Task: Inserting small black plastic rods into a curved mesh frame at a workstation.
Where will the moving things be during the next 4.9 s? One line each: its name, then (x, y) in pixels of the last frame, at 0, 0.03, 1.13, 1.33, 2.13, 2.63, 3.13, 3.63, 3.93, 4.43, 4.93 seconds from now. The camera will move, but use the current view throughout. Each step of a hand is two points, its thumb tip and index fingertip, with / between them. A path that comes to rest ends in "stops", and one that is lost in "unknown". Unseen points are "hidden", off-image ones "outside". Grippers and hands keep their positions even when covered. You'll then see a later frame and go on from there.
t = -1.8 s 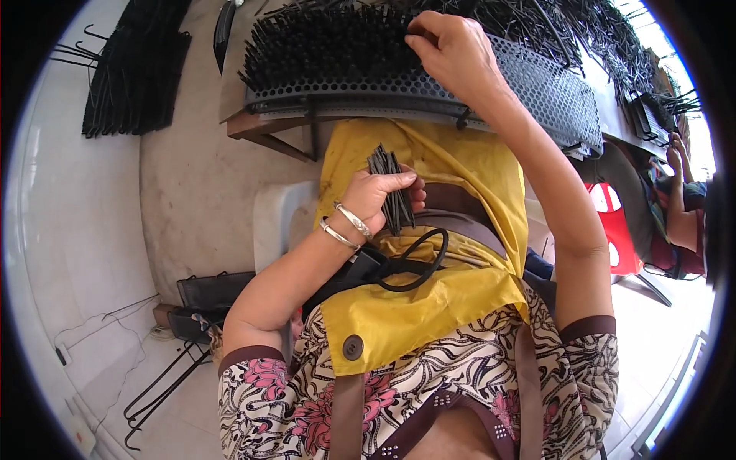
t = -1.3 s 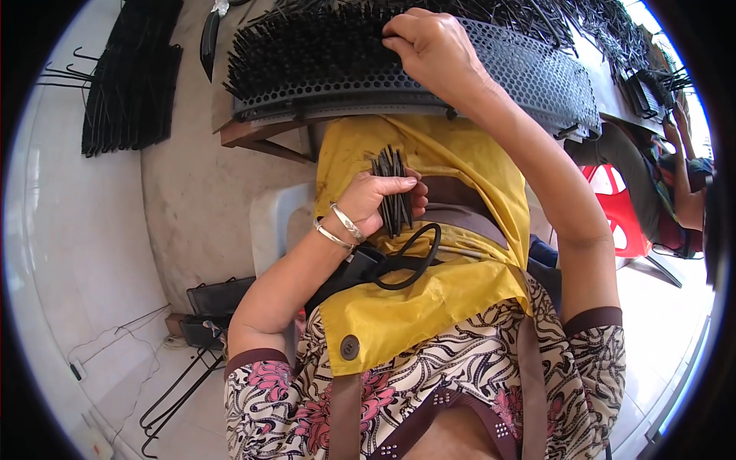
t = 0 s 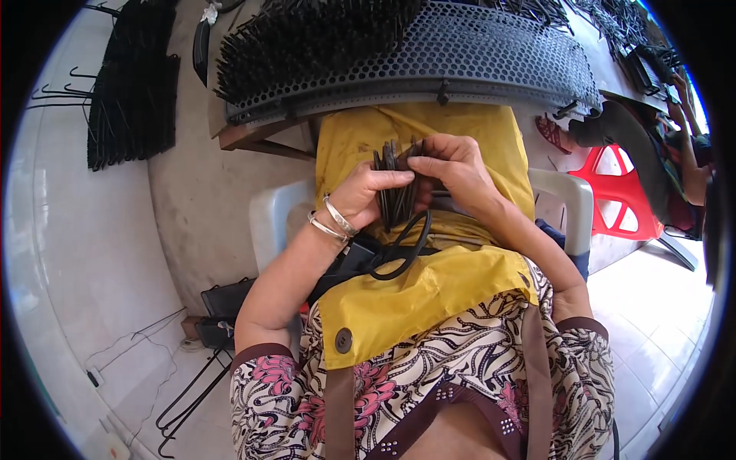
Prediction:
small bundle of black plastic rods: (394, 187) (394, 187) (384, 178) (373, 174) (377, 164) (371, 174) (379, 192) (381, 192) (379, 192) (373, 189) (386, 195)
few black plastic rods: hidden hidden (426, 175) (438, 110) (406, 127) (430, 57) (391, 38) (373, 40) (370, 41) (351, 47) hidden
left hand: (409, 179)/(424, 170) (409, 178)/(422, 169) (410, 176)/(401, 165) (394, 156)/(386, 154) (395, 149)/(397, 143) (381, 148)/(385, 154) (395, 177)/(399, 174) (396, 178)/(401, 174) (393, 177)/(398, 173) (387, 169)/(391, 164) (403, 187)/(414, 175)
right hand: (410, 162)/(409, 166) (412, 161)/(411, 164) (433, 156)/(430, 152) (449, 80)/(445, 80) (401, 121)/(394, 113) (438, 50)/(432, 40) (390, 34)/(385, 26) (369, 39)/(368, 29) (359, 33)/(363, 22) (364, 51)/(365, 43) (390, 171)/(390, 182)

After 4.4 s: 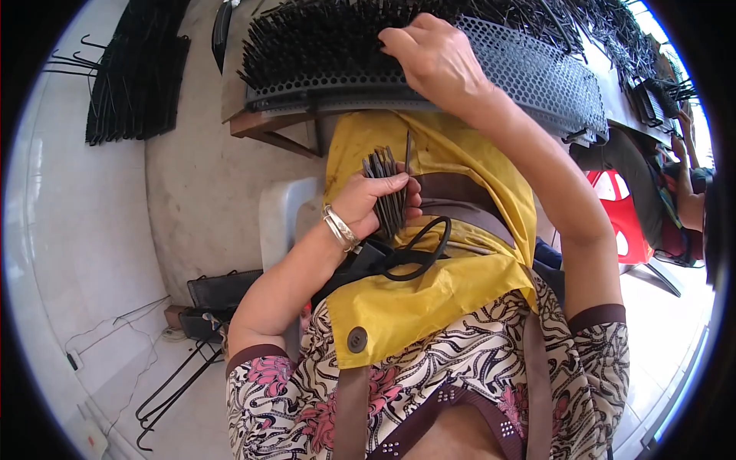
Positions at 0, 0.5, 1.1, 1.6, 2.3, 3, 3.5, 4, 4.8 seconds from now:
small bundle of black plastic rods: (386, 193) (400, 200) (375, 194) (380, 192) (382, 193) (385, 188) (391, 192) (394, 195) (381, 188)
few black plastic rods: hidden hidden (443, 164) (438, 48) (420, 51) (406, 53) (399, 55) hidden hidden
left hand: (402, 175)/(406, 171) (418, 195)/(429, 183) (392, 176)/(404, 173) (395, 175)/(406, 171) (397, 173)/(409, 170) (399, 171)/(415, 169) (406, 177)/(423, 176) (411, 200)/(433, 181) (412, 183)/(418, 183)
right hand: (398, 56)/(401, 48) (407, 177)/(405, 189) (454, 134)/(452, 138) (453, 35)/(452, 22) (424, 47)/(419, 34) (406, 47)/(407, 37) (406, 44)/(400, 34) (412, 161)/(411, 147) (422, 160)/(425, 164)

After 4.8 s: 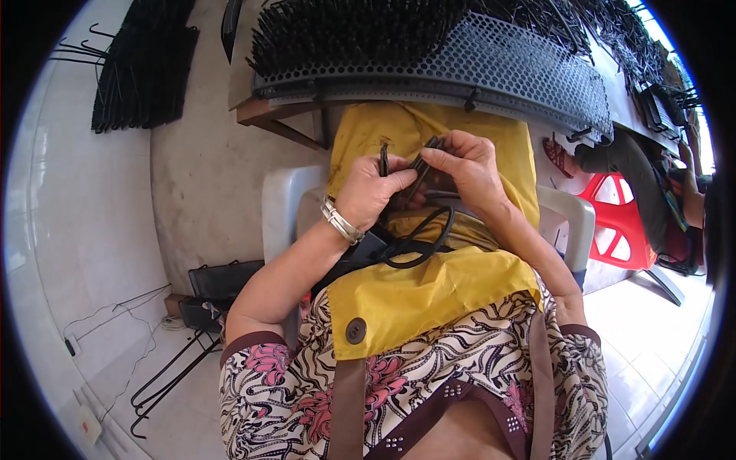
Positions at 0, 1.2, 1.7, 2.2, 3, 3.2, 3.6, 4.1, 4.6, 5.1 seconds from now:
small bundle of black plastic rods: (384, 178) (382, 180) (379, 180) (376, 180) (381, 180) (381, 181) (384, 181) (389, 182) (398, 185) (383, 187)
few black plastic rods: (419, 171) (440, 48) hidden hidden hidden hidden hidden hidden hidden hidden
few black plastic rods: hidden hidden hidden (445, 107) (465, 50) (453, 45) (450, 52) (438, 50) hidden hidden
left hand: (416, 174)/(421, 175) (396, 158)/(403, 157) (396, 157)/(402, 156) (394, 153)/(406, 151) stops
right hand: (426, 151)/(429, 156) (440, 38)/(441, 32) (437, 49)/(443, 37) (471, 78)/(465, 77) (489, 39)/(481, 27) (467, 34)/(459, 23) (454, 40)/(451, 33) (435, 37)/(436, 31) (411, 149)/(414, 145) (502, 78)/(491, 74)

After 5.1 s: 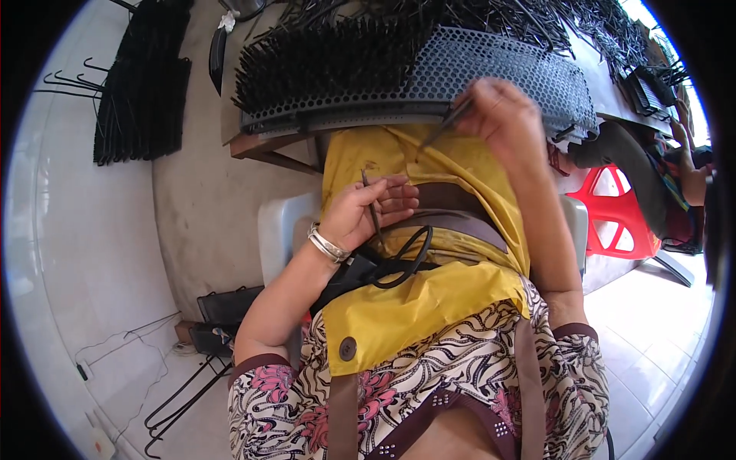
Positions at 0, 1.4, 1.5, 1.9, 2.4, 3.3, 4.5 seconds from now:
small bundle of black plastic rods: (371, 208) hidden hidden hidden (374, 209) (421, 144) hidden
few black plastic rods: (446, 122) (429, 51) (425, 52) (411, 42) (409, 49) hidden hidden
right hand: (475, 89)/(465, 87) (448, 36)/(442, 28) (440, 37)/(433, 30) (412, 37)/(413, 31) (409, 49)/(410, 39) (443, 106)/(446, 103) (432, 73)/(436, 61)

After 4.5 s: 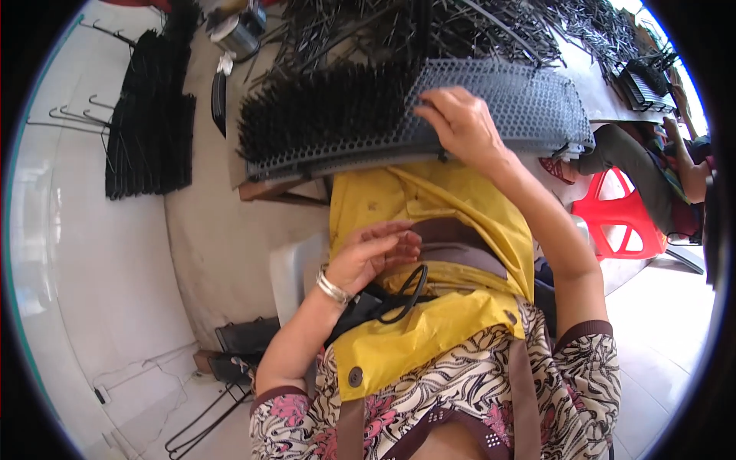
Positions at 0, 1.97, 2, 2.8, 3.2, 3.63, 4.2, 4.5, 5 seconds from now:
large bundle of black plastic rods: hidden hidden hidden hidden hidden hidden (405, 30) (408, 27) outside
left hand: (392, 237)/(409, 224) (439, 53)/(458, 21) (434, 53)/(455, 22) (394, 26)/outside (360, 61)/(378, 18) (395, 46)/(377, 8) (400, 48)/(405, 21) (397, 37)/(400, 24) outside
right hand: (424, 110)/(428, 98) (504, 206)/(508, 200) (505, 206)/(509, 199) (507, 206)/(510, 198) (504, 212)/(506, 202) (502, 217)/(504, 207) (501, 225)/(501, 213) (501, 224)/(503, 212) (546, 166)/(546, 150)

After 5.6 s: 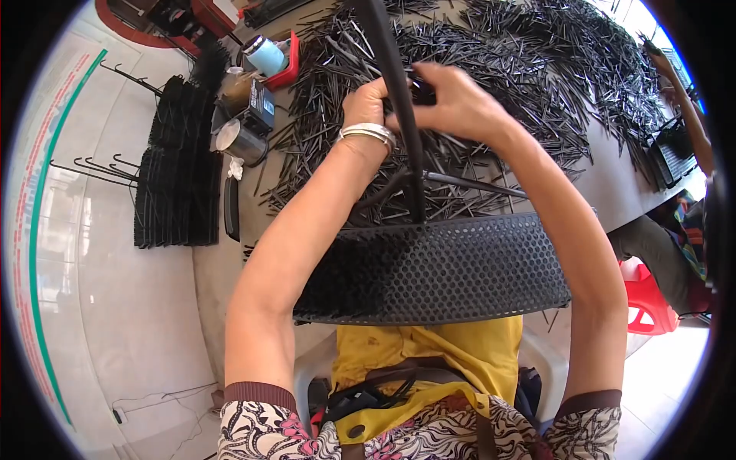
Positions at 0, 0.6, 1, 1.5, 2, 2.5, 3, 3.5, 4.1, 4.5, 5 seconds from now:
large bundle of black plastic rods: (398, 94) (378, 111) (361, 111) (394, 115) (405, 111) (362, 104) (387, 223) (411, 374) (437, 345) (432, 348) (432, 353)
few black plastic rods: hidden hidden hidden hidden hidden hidden hidden hidden (473, 289) (482, 236) (436, 218)
left hand: (396, 80)/(400, 84) (367, 77)/(367, 78) (341, 80)/(341, 85) (375, 79)/(389, 82) (386, 81)/(399, 80) (337, 67)/(358, 67) (158, 81)/(191, 68) (399, 400)/(455, 332) (425, 366)/(469, 336) (424, 373)/(462, 322) (419, 374)/(467, 325)
right hand: (403, 123)/(411, 83) (410, 156)/(416, 106) (456, 150)/(460, 144) (432, 89)/(437, 97) (420, 111)/(428, 126) (474, 104)/(475, 118) (600, 244)/(600, 240) (501, 290)/(480, 277) (474, 284)/(472, 275) (505, 221)/(504, 209) (444, 208)/(444, 191)

